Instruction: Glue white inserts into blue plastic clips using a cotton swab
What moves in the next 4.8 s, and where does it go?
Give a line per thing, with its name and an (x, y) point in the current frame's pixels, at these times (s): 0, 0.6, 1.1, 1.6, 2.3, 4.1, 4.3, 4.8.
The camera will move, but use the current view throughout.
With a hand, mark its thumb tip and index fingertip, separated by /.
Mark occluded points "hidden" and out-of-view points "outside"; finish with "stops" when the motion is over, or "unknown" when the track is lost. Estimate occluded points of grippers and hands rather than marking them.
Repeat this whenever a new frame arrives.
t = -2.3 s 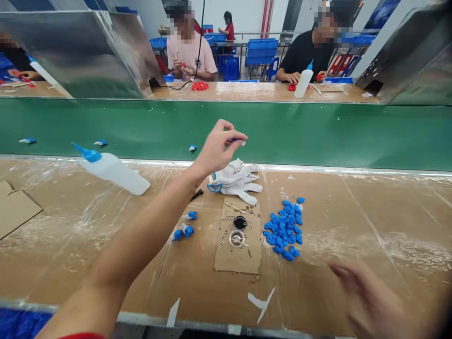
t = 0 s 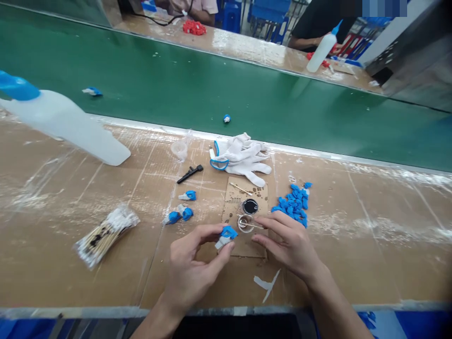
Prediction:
blue clip with white insert: (226, 236) (236, 244) (272, 257) (279, 263) (342, 311) hidden hidden hidden
blue clip with white insert: (92, 91) (92, 91) (92, 91) (92, 91) (92, 91) (92, 91) (146, 89) (194, 88)
small blue plastic piece: hidden hidden (284, 255) (279, 258) (319, 293) hidden hidden hidden
left hand: (227, 243)/(226, 233) (234, 247)/(235, 237) (263, 262)/(274, 250) (271, 266)/(275, 261) (298, 307)/(335, 314) (204, 159)/(215, 159) (193, 97)/(194, 95) (197, 99)/(199, 91)
right hand: (266, 229)/(263, 222) (291, 197)/(288, 200) (285, 262)/(288, 274) (278, 268)/(274, 279) (307, 295)/(308, 279) (287, 233)/(279, 232) (292, 222)/(290, 236) (274, 230)/(269, 229)

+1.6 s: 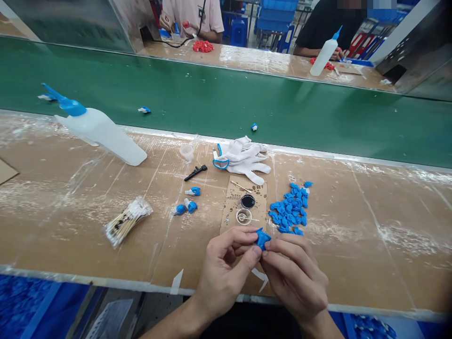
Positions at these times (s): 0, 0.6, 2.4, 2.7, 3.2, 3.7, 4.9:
cotton swab: (245, 219) (245, 219) (245, 219) (245, 219) (245, 219) (248, 219) (253, 216)
blue clip with white insert: (260, 239) (288, 263) hidden hidden hidden hidden hidden
blue clip with white insert: (144, 110) (144, 110) (144, 110) (174, 104) (199, 98) (208, 209) (209, 215)
small blue plastic piece: (266, 242) (296, 267) hidden hidden hidden hidden hidden
left hand: (259, 248)/(262, 243) (278, 280)/(304, 279) (203, 156)/(213, 156) (198, 106)/(199, 105) (201, 108)/(203, 102) (216, 220)/(216, 208) (224, 228)/(222, 220)
right hand: (266, 252)/(260, 258) (288, 271)/(285, 254) (278, 223)/(271, 222) (284, 214)/(283, 228) (266, 221)/(262, 220) (253, 220)/(253, 226) (263, 216)/(258, 219)

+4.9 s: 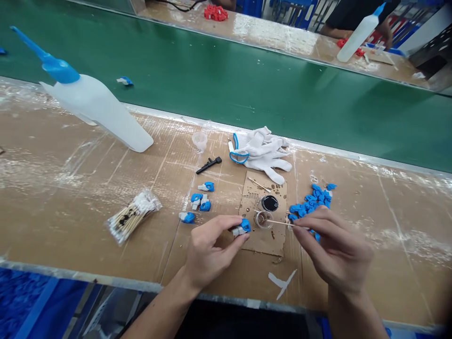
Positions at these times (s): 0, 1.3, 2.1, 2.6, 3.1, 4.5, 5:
cotton swab: (281, 223) (270, 226) stops
blue clip with white insert: (242, 227) (244, 229) (258, 260) (262, 270) (345, 321) hidden hidden
blue clip with white insert: (125, 81) (125, 81) (125, 81) (125, 81) (125, 81) (125, 81) (220, 90)
small blue plastic piece: hidden hidden hidden (337, 205) (309, 279) hidden hidden
left hand: (244, 233)/(245, 225) (238, 233)/(238, 225) (248, 247)/(251, 238) (257, 252)/(257, 241) (299, 289)/(310, 271) (352, 223)/(359, 175) (232, 95)/(226, 88)
right hand: (292, 224)/(292, 229) (328, 230)/(320, 212) (315, 198)/(303, 198) (332, 209)/(325, 208) (308, 281)/(309, 283) unknown

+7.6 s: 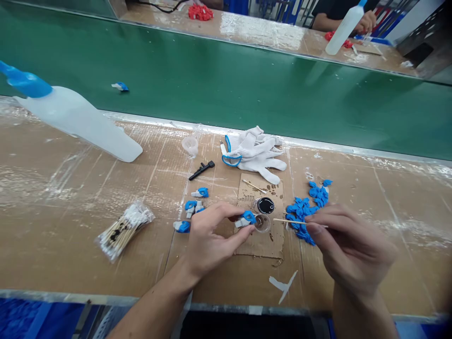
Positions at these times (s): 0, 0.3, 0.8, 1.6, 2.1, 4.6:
cotton swab: (290, 221) (270, 229) stops
blue clip with white insert: (246, 219) (247, 218) (248, 218) (250, 219) (262, 231) hidden
blue clip with white insert: (120, 87) (120, 87) (120, 87) (120, 87) (120, 87) (228, 58)
small blue plastic piece: hidden hidden hidden (320, 204) (275, 242) hidden
left hand: (251, 223)/(248, 216) (246, 221)/(245, 213) (245, 220)/(245, 212) (246, 221)/(248, 213) (260, 237)/(264, 222) (217, 77)/(218, 59)
right hand: (297, 222)/(297, 228) (301, 226)/(295, 215) (305, 197)/(300, 203) (327, 204)/(329, 210) (277, 244)/(277, 250) unknown

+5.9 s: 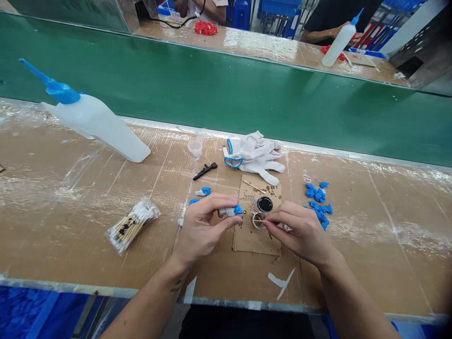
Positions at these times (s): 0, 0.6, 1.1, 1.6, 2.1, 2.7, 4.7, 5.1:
cotton swab: (261, 221) (279, 224) (269, 226) (291, 228) (265, 227) stops
blue clip with white insert: (232, 211) (251, 224) (251, 226) (247, 223) (240, 215) (245, 219) hidden hidden
left hand: (242, 218)/(239, 206) (257, 233)/(245, 195) (259, 236)/(243, 195) (254, 231)/(240, 192) (245, 222)/(241, 206) (249, 225)/(248, 213) (264, 230)/(268, 231) (260, 230)/(263, 230)
right hand: (269, 218)/(269, 225) (296, 219)/(302, 232) (282, 224)/(286, 234) (300, 226)/(303, 233) (327, 211)/(320, 205) (327, 216)/(331, 221) unknown

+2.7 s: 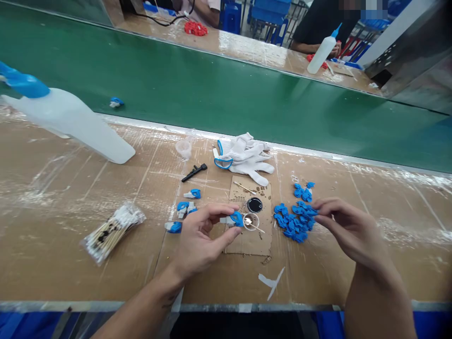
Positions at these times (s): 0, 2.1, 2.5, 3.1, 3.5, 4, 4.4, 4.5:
left hand: (239, 226)/(237, 214) (253, 230)/(257, 231) (250, 230)/(253, 230) (254, 223)/(250, 233) stops

